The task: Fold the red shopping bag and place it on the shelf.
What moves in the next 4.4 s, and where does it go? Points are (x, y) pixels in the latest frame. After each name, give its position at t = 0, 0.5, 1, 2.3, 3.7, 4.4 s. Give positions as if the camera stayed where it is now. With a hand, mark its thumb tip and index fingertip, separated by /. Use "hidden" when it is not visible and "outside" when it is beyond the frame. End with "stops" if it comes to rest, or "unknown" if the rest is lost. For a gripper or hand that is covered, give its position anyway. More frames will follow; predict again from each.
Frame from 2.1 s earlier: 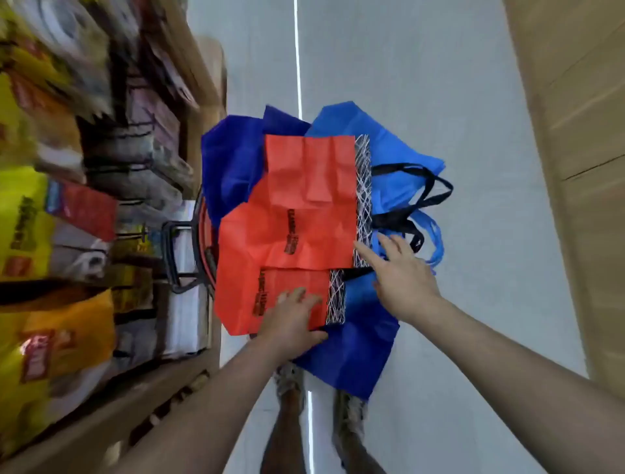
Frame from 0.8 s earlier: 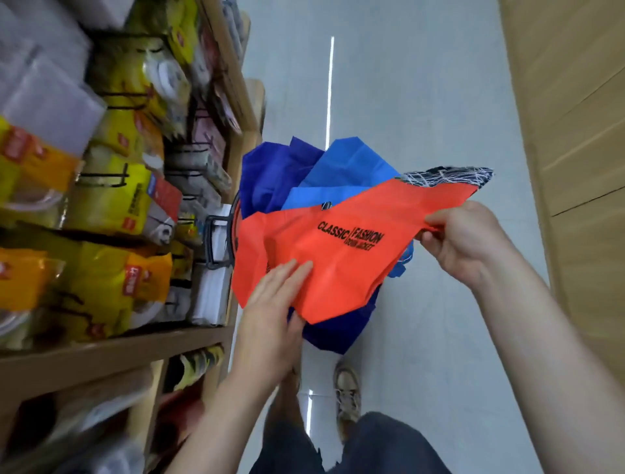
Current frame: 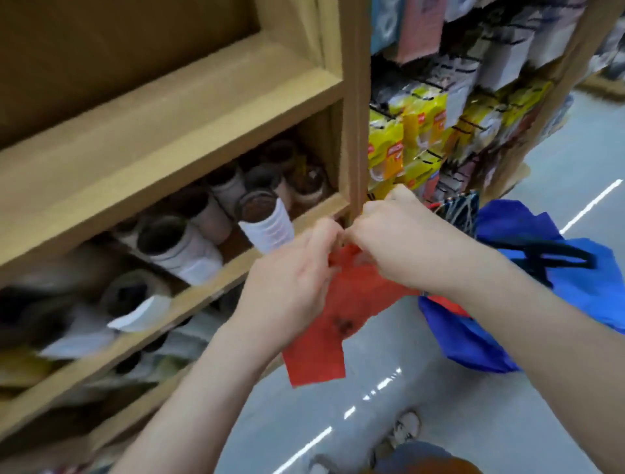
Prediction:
red shopping bag with black handles: (356, 288) outside outside outside outside outside
left hand: (331, 272)/(336, 246) outside outside outside outside outside
right hand: (358, 244)/(352, 250) (148, 175)/(190, 70) outside/(25, 194) outside outside outside

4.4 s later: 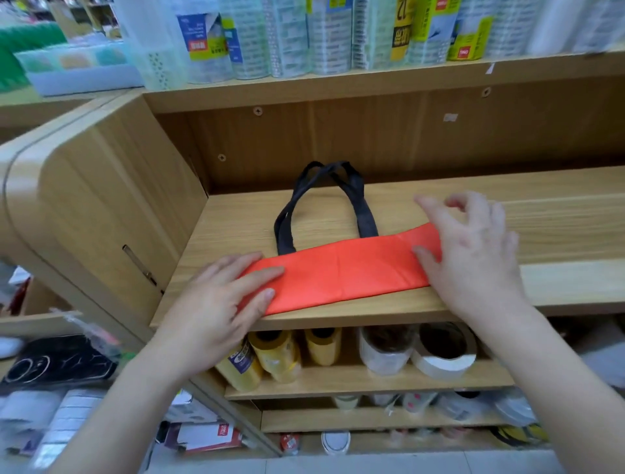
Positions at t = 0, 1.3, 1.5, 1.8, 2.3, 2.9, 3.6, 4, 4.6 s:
red shopping bag with black handles: (342, 271) (333, 264) (333, 271) (323, 267) (328, 263) (344, 269) (388, 261) (411, 249) (400, 269)
left hand: (272, 293)/(285, 270) (342, 343)/(323, 286) (287, 347)/(322, 295) (308, 275)/(306, 270) (328, 261)/(319, 259) (345, 275)/(325, 258) (295, 273)/(293, 260) (314, 344)/(312, 350) (339, 252)/(322, 158)
right hand: (416, 250)/(421, 202) (338, 276)/(372, 202) (327, 250)/(346, 192) (329, 240)/(320, 231) (364, 223)/(349, 230) (323, 270)/(351, 262) (375, 267)/(391, 254) (395, 253)/(404, 240) (382, 274)/(344, 198)

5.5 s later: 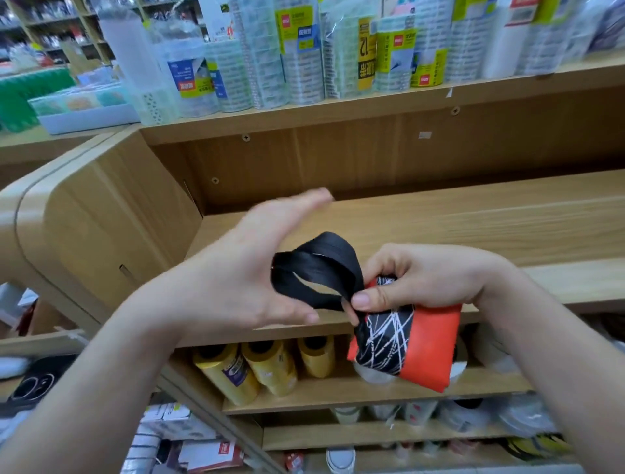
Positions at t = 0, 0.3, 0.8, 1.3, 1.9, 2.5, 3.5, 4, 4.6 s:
red shopping bag with black handles: (405, 334) (409, 332) (365, 285) (423, 345) (391, 301) (366, 258) (374, 248) (373, 270) (370, 300)
left hand: (314, 311)/(332, 215) (275, 204)/(310, 209) (293, 182)/(315, 186) (325, 304)/(355, 215) (310, 193)/(348, 191) (334, 229)/(338, 246) (343, 258)/(365, 272) (376, 295)/(350, 309) (390, 294)/(348, 248)
right hand: (348, 300)/(352, 317) (370, 296)/(342, 241) (336, 285)/(337, 259) (385, 286)/(377, 294) (369, 319)/(330, 225) (374, 263)/(369, 246) (380, 221)/(397, 209) (375, 229)/(376, 229) (370, 250)/(351, 258)

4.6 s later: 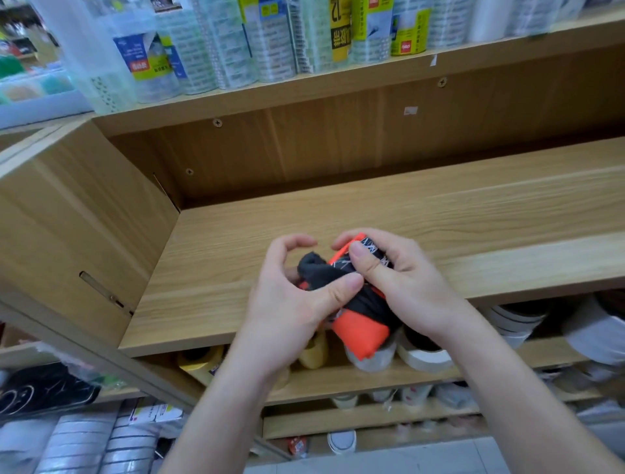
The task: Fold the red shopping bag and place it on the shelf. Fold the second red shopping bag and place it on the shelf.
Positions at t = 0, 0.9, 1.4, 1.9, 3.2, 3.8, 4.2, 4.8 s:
red shopping bag with black handles: (353, 295) (372, 304) (452, 314) outside outside outside outside hidden
left hand: (374, 289)/(329, 239) (392, 337)/(372, 268) (450, 311)/(444, 286) outside outside outside outside outside
right hand: (351, 241)/(332, 250) (376, 256)/(376, 272) (485, 319)/(493, 288) outside outside outside outside outside

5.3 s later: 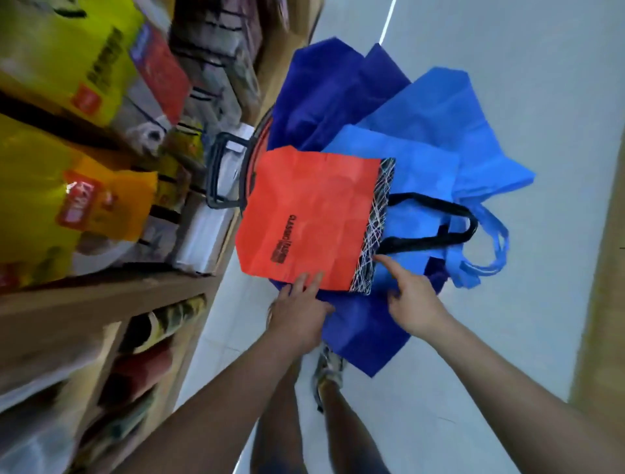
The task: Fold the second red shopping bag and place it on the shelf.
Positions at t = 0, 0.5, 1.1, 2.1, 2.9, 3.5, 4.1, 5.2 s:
red shopping bag with black handles: (314, 220) (343, 218) (445, 305) hidden hidden hidden hidden hidden
left hand: (317, 324)/(335, 305) (353, 299)/(380, 253) unknown
right hand: (392, 296)/(376, 256) (392, 229)/(384, 220) unknown

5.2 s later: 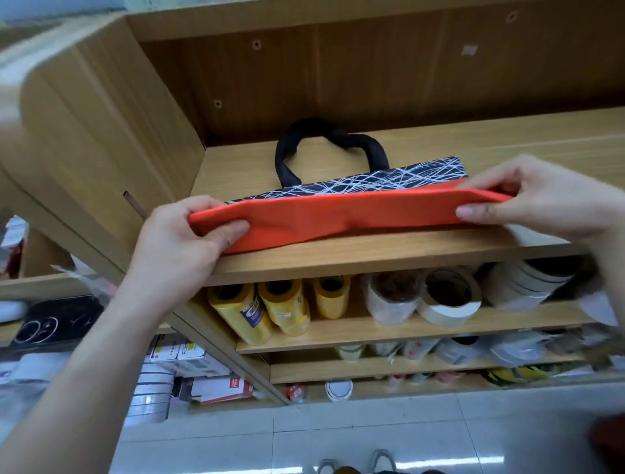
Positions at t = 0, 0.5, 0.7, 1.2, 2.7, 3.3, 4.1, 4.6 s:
red shopping bag with black handles: (342, 207) (347, 205) (351, 206) (338, 185) (353, 204) (351, 207) (354, 213) (366, 219)
left hand: (245, 218)/(242, 221) (246, 218)/(269, 188) (292, 245)/(297, 212) (300, 216)/(263, 124) (345, 212)/(319, 183) (364, 216)/(364, 168) (312, 241)/(315, 163) (293, 272)/(286, 228)
right hand: (445, 216)/(434, 204) (426, 177)/(457, 130) (365, 199)/(373, 164) (338, 221)/(345, 243) (368, 176)/(353, 159) (387, 168)/(365, 163) (345, 218)/(360, 194) (362, 222)/(370, 199)

